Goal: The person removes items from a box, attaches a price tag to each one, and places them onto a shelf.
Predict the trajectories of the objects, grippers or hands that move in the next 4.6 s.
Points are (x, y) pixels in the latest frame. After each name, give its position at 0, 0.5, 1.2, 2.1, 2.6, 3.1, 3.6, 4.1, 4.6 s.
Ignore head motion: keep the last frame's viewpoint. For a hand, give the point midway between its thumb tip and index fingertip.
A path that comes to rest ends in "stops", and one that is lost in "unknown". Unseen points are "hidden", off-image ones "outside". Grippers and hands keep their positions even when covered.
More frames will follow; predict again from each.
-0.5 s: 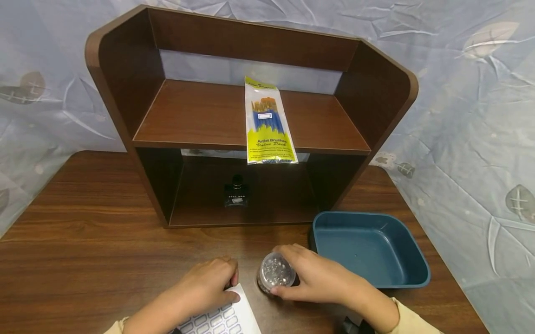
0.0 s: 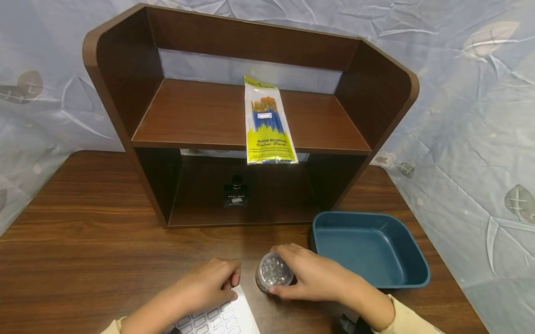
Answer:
white sheet of blue-bordered labels: (222, 316) (223, 316) (222, 311) (232, 299) (244, 295) (254, 287) (259, 286) (260, 289) (260, 294)
left hand: (236, 290) (235, 291) (240, 281) (255, 253) (263, 249) (263, 251) (265, 253) (272, 253) (276, 256)
right hand: (269, 269) (269, 268) (267, 267) (268, 250) (273, 258) (282, 246) (286, 241) (281, 244) (276, 252)

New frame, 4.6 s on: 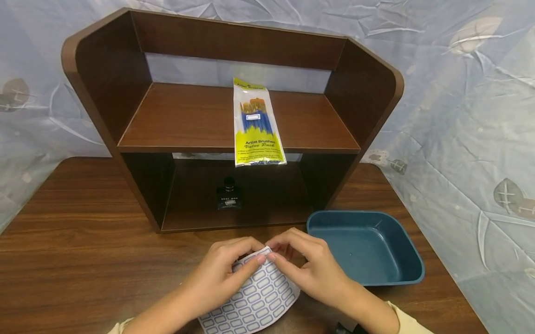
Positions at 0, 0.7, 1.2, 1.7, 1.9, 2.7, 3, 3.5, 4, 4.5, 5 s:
clear round jar of metal pins: (269, 273) (269, 273) (269, 273) (269, 273) (269, 273) (269, 273) (269, 273) (269, 273) (269, 276) (269, 276) (270, 259)
white sheet of blue-bordered labels: (251, 296) (252, 297) (250, 297) (243, 303) (229, 317) (232, 322) (232, 321) (226, 319) stops
small blue-bordered price sticker: (264, 251) (265, 251) (265, 252) (274, 242) (275, 240) (279, 236) stops
left hand: (267, 257) (268, 259) (265, 260) (256, 275) (251, 298) (238, 310) (240, 303) (262, 272) (267, 271) (268, 271) (269, 252)
right hand: (267, 253) (272, 251) (272, 252) (280, 244) (282, 241) (286, 237) stops

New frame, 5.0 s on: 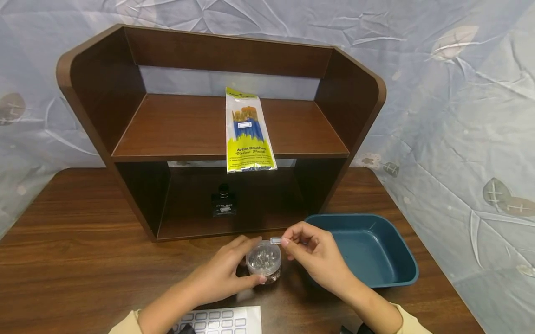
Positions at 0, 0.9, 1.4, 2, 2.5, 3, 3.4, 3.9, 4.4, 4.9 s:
clear round jar of metal pins: (263, 263) (261, 245) (261, 246) (261, 247) (261, 247) (262, 244) (266, 244) (270, 240) (272, 228) (269, 215)
small blue-bordered price sticker: (277, 240) (272, 253) (271, 255) (270, 258) (270, 259) (270, 259) (271, 261) (271, 257) (272, 243) (270, 229)
left hand: (263, 257) (262, 239) (262, 239) (262, 240) (261, 240) (261, 238) (263, 238) (266, 235) (267, 224) (266, 214)
right hand: (283, 242) (278, 253) (276, 254) (275, 256) (275, 250) (272, 237) (272, 237) (274, 238) (274, 227) (271, 216)

